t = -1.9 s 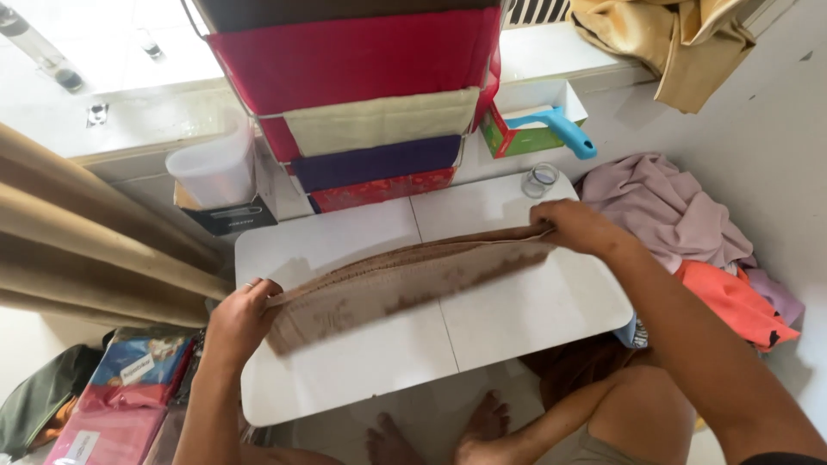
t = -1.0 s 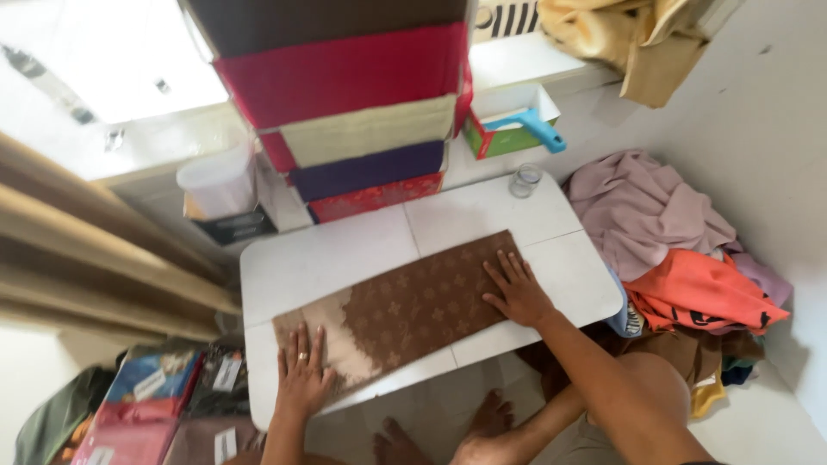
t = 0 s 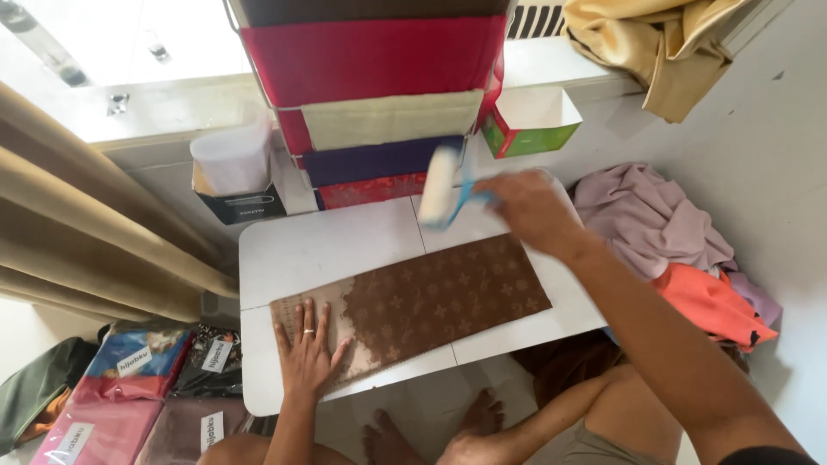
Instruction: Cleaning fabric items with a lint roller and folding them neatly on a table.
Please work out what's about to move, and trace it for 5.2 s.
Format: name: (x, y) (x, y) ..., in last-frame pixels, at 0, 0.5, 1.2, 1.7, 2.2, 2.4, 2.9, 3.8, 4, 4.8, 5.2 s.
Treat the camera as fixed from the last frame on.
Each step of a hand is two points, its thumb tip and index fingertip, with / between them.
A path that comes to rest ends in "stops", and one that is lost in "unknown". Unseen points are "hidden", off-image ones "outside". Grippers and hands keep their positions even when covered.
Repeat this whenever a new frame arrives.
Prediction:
blue-handled lint roller: (452, 191) (469, 261) (519, 249) (381, 285) (328, 303) (294, 313) (429, 286) (406, 326) (327, 360) (546, 287) (533, 299)
left hand: (349, 340)/(324, 304) (350, 342)/(326, 304) (346, 343)/(322, 305) (289, 324)/(257, 306) (264, 329)/(242, 309) (262, 336)/(248, 306) (304, 351)/(296, 320) (274, 373)/(282, 349) (272, 374)/(279, 345) (300, 387)/(297, 351) (312, 382)/(313, 352)
right hand: (497, 210)/(481, 191) (498, 259)/(478, 250) (548, 246)/(529, 238) (402, 278)/(390, 275) (332, 294)/(323, 293) (320, 310)/(305, 306) (464, 287)/(443, 276) (428, 324)/(417, 321) (346, 352)/(327, 353) (582, 294)/(559, 280) (551, 310)/(551, 292)

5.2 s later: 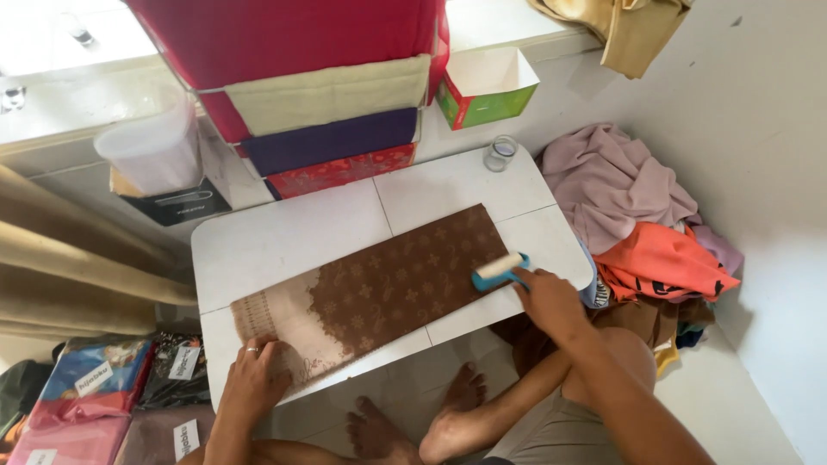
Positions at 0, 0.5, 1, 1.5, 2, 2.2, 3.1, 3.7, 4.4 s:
brown patterned scarf: (375, 293) (375, 293) (375, 293) (375, 293) (378, 302) (384, 304) (424, 289) (394, 299) (377, 307)
blue-handled lint roller: (501, 273) (484, 231) (512, 255) (494, 80) (505, 95) stops
left hand: (282, 378)/(281, 348) (286, 378)/(283, 349) (301, 363)/(289, 335) (335, 315)/(299, 291) (333, 320)/(300, 292) (332, 322)/(299, 292) (425, 264)/(399, 244) (302, 283)/(345, 275) (324, 320)/(307, 298)
right hand: (518, 282)/(518, 264) (495, 253)/(496, 234) (532, 272)/(529, 252) (511, 94)/(515, 86) (466, 265)/(486, 232) (481, 268)/(488, 243) (528, 240)/(535, 228) (353, 311)/(356, 271) (418, 299)/(421, 273)

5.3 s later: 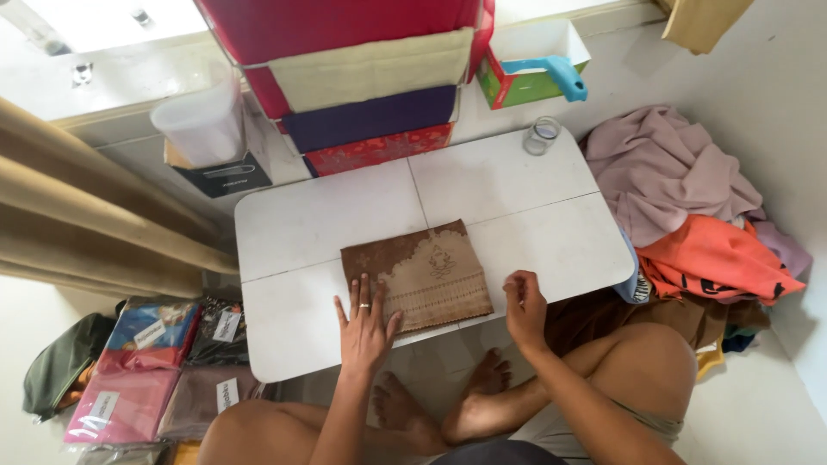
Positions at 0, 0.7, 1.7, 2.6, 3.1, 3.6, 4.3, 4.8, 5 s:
brown patterned scarf: (416, 278) (416, 278) (413, 289) (431, 291) (424, 290) stops
blue-handled lint roller: (548, 71) (548, 71) (548, 71) (547, 69) (483, 264) (479, 270) (508, 289) (436, 318) (397, 338)
left hand: (399, 312)/(383, 284) (403, 292)/(382, 263) (417, 298)/(385, 269) (412, 331)/(389, 293) (415, 342)/(372, 290) (413, 340)/(372, 291) (413, 343)/(379, 292) (401, 338)/(371, 293) (364, 319)/(351, 291)
right hand: (503, 278)/(507, 274) (432, 256)/(441, 253) (424, 284)/(435, 235) (563, 91)/(569, 62) (502, 280)/(497, 256) (496, 271)/(493, 256) (538, 297)/(522, 279) (466, 308)/(442, 301) (434, 324)/(407, 319)

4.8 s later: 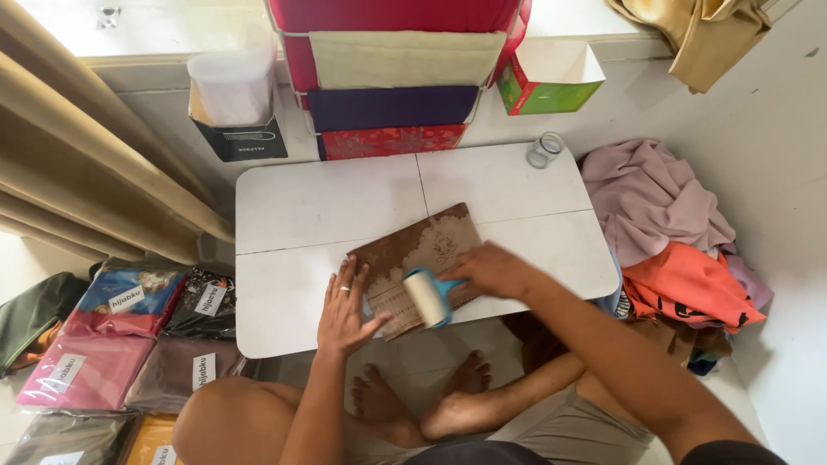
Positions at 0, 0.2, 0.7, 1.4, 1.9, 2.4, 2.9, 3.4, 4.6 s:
blue-handled lint roller: (432, 296) (391, 313) (444, 232) (387, 256) (430, 235) (476, 260) (451, 222) (481, 271) (435, 294)
left hand: (392, 314)/(365, 267) (356, 292)/(346, 263) (356, 293)/(347, 265) (350, 294)/(340, 264) (367, 294)/(362, 270) (370, 297)/(361, 269) (375, 298)/(361, 270) (375, 298)/(361, 270) (401, 330)/(371, 270)
right hand: (461, 289)/(437, 280) (427, 302)/(401, 295) (469, 222)/(446, 213) (401, 244)/(382, 244) (458, 221)/(432, 213) (496, 266)/(491, 243) (468, 246)/(466, 223) (497, 290)/(495, 268) (484, 287)/(453, 284)

